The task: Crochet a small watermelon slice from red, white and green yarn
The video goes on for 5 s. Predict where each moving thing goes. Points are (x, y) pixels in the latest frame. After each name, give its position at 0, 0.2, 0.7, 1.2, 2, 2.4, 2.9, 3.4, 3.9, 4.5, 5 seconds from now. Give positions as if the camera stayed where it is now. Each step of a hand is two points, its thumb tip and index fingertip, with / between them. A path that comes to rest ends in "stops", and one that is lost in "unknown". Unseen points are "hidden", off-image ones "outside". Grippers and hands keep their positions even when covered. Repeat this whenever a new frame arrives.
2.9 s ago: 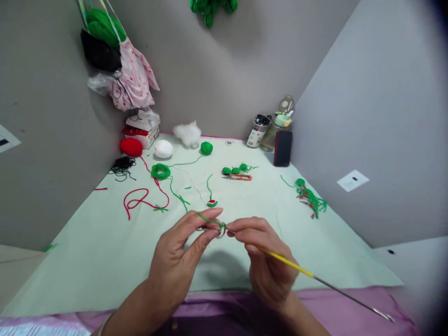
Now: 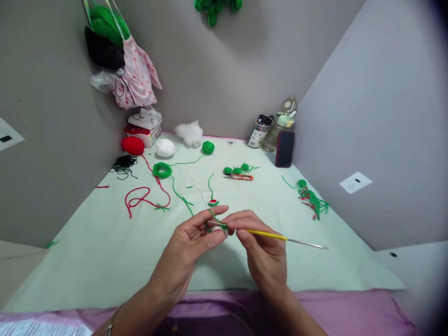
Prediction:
yellow-handled crochet hook: (266, 234) (265, 236) (265, 213) (270, 224) (280, 277) (247, 280) (273, 235) (276, 225) (269, 230) (268, 231) (269, 212)
left hand: (229, 227)/(228, 208) (230, 225)/(226, 203) (227, 232)/(229, 210) (224, 225)/(226, 208) (223, 224)/(222, 208) (228, 226)/(229, 206) (228, 228)/(229, 209) (225, 225)/(222, 205) (230, 227)/(225, 198) (234, 231)/(230, 207) (227, 226)/(228, 209)
right hand: (235, 229)/(227, 228) (234, 230)/(225, 228) (253, 213)/(244, 221) (247, 221)/(238, 223) (241, 250)/(227, 244) (227, 244)/(216, 237) (241, 228)/(230, 227) (249, 223)/(238, 227) (242, 227)/(234, 227) (241, 227)/(232, 226) (256, 214)/(244, 223)

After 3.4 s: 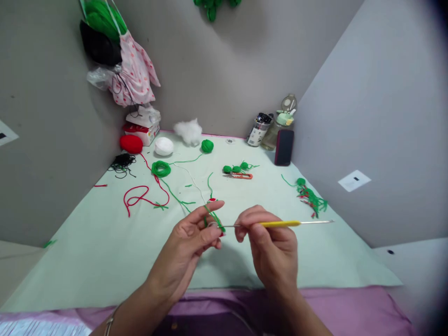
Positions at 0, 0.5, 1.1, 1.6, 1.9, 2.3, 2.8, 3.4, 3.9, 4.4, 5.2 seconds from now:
yellow-handled crochet hook: (277, 224) (270, 229) (269, 230) (270, 211) (289, 240) (266, 291) (286, 254) (266, 298) (249, 292) (278, 239) (283, 247)
left hand: (226, 223)/(223, 204) (231, 226)/(225, 197) (234, 229)/(230, 206) (228, 224)/(228, 207) (225, 225)/(224, 206) (230, 228)/(224, 206) (219, 230)/(241, 209) (216, 227)/(226, 214) (229, 234)/(230, 209) (229, 233)/(229, 210) (228, 225)/(228, 207)
right hand: (250, 222)/(239, 225) (243, 226)/(234, 226) (242, 226)/(232, 224) (257, 213)/(245, 221) (255, 234)/(241, 233) (236, 242)/(221, 237) (245, 242)/(230, 245) (234, 250)/(218, 246) (228, 250)/(214, 246) (244, 232)/(232, 232) (247, 235)/(238, 229)

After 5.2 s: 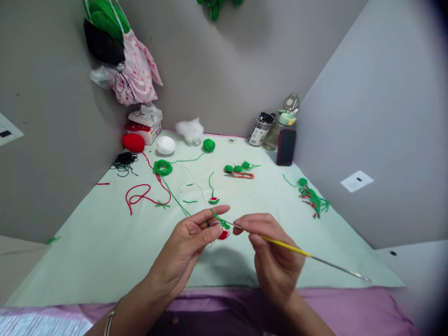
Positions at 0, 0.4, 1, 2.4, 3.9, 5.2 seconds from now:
yellow-handled crochet hook: (284, 245) (278, 224) (274, 217) (282, 256) (269, 301) (274, 238)
red, white and green crochet piece: (223, 232) (226, 236) (226, 234) (220, 246) (225, 236) (228, 235)
right hand: (248, 233)/(239, 228) (254, 225)/(244, 227) (256, 220)/(244, 224) (246, 250)/(229, 249) (235, 245)/(221, 246) (244, 228)/(232, 229)

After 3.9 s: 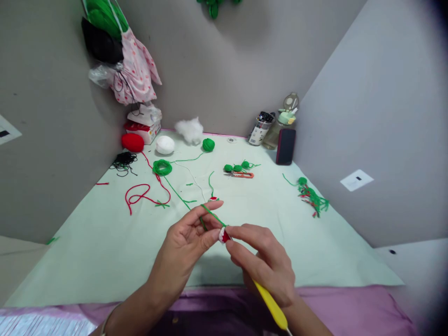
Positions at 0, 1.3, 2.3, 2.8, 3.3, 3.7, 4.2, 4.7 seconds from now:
yellow-handled crochet hook: (269, 301) (273, 238) (266, 218) (237, 209) (200, 204) (196, 206) (196, 207) (202, 210)
red, white and green crochet piece: (225, 235) (227, 235) (226, 229) (218, 185) (213, 188) (212, 188) (211, 193) (217, 196)
orange thread snips: (241, 175) (241, 175) (241, 175) (241, 175) (241, 175) (238, 176) (237, 170) (233, 191)
left hand: (223, 225)/(220, 203) (228, 231)/(229, 209) (230, 220)/(230, 201) (225, 178)/(228, 171) (214, 180)/(213, 174) (209, 183)/(211, 174) (213, 185)/(217, 175) (219, 192)/(221, 182)
right hand: (235, 244)/(220, 245) (243, 228)/(231, 229) (244, 215)/(231, 218) (227, 193)/(216, 183) (223, 190)/(212, 185) (233, 183)/(236, 174) (239, 167)/(228, 176) (222, 197)/(224, 200)

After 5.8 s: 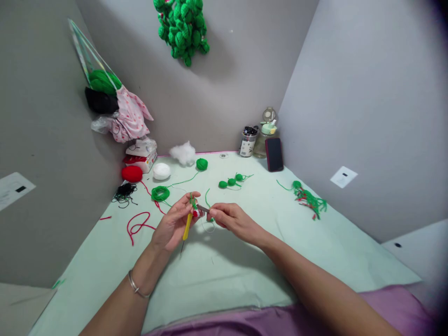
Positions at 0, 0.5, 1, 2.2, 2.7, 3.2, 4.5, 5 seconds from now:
red, white and green crochet piece: (195, 213) (195, 214) (194, 215) (195, 219) (197, 223) (195, 221) stops
left hand: (196, 205)/(197, 194) (196, 206)/(197, 195) (196, 207)/(197, 196) (198, 210)/(201, 203) (201, 211)/(204, 206) (198, 212)/(201, 206) stops
right hand: (208, 209)/(213, 225) (209, 209)/(214, 224) (209, 211)/(215, 225) (213, 212)/(215, 224) (213, 216)/(220, 226) (213, 215)/(220, 225) (212, 218)/(222, 226) (212, 216)/(217, 231)

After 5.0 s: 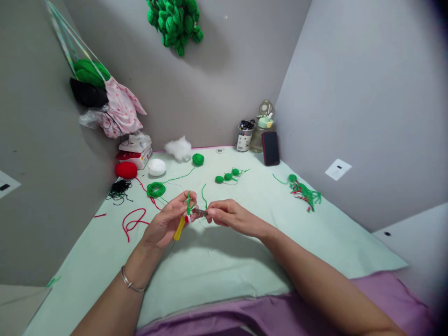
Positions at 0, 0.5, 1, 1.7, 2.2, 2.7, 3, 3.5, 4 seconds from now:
yellow-handled crochet hook: (179, 229) (180, 227) (181, 228) (181, 228) (180, 227) (179, 221) (187, 233) (230, 235) (225, 235)
red, white and green crochet piece: (188, 217) (189, 216) (190, 216) (189, 216) (187, 215) (184, 200) (195, 207) (204, 232) (210, 241)
orange thread snips: (204, 213) (203, 211) (204, 209) (204, 209) (203, 209) (225, 197) (227, 200) stops
left hand: (190, 206)/(195, 198) (192, 204)/(194, 198) (192, 205)/(195, 199) (193, 206)/(196, 199) (191, 205)/(194, 198) (185, 194)/(181, 194) (191, 200)/(184, 201) (207, 229)/(203, 212) (216, 247)/(209, 204)
right hand: (206, 210)/(211, 225) (203, 210)/(209, 223) (205, 207)/(210, 221) (204, 209)/(211, 221) (204, 209)/(210, 219) (221, 191)/(218, 183) (194, 236)/(177, 238) (231, 236)/(214, 228) (209, 236)/(212, 238)

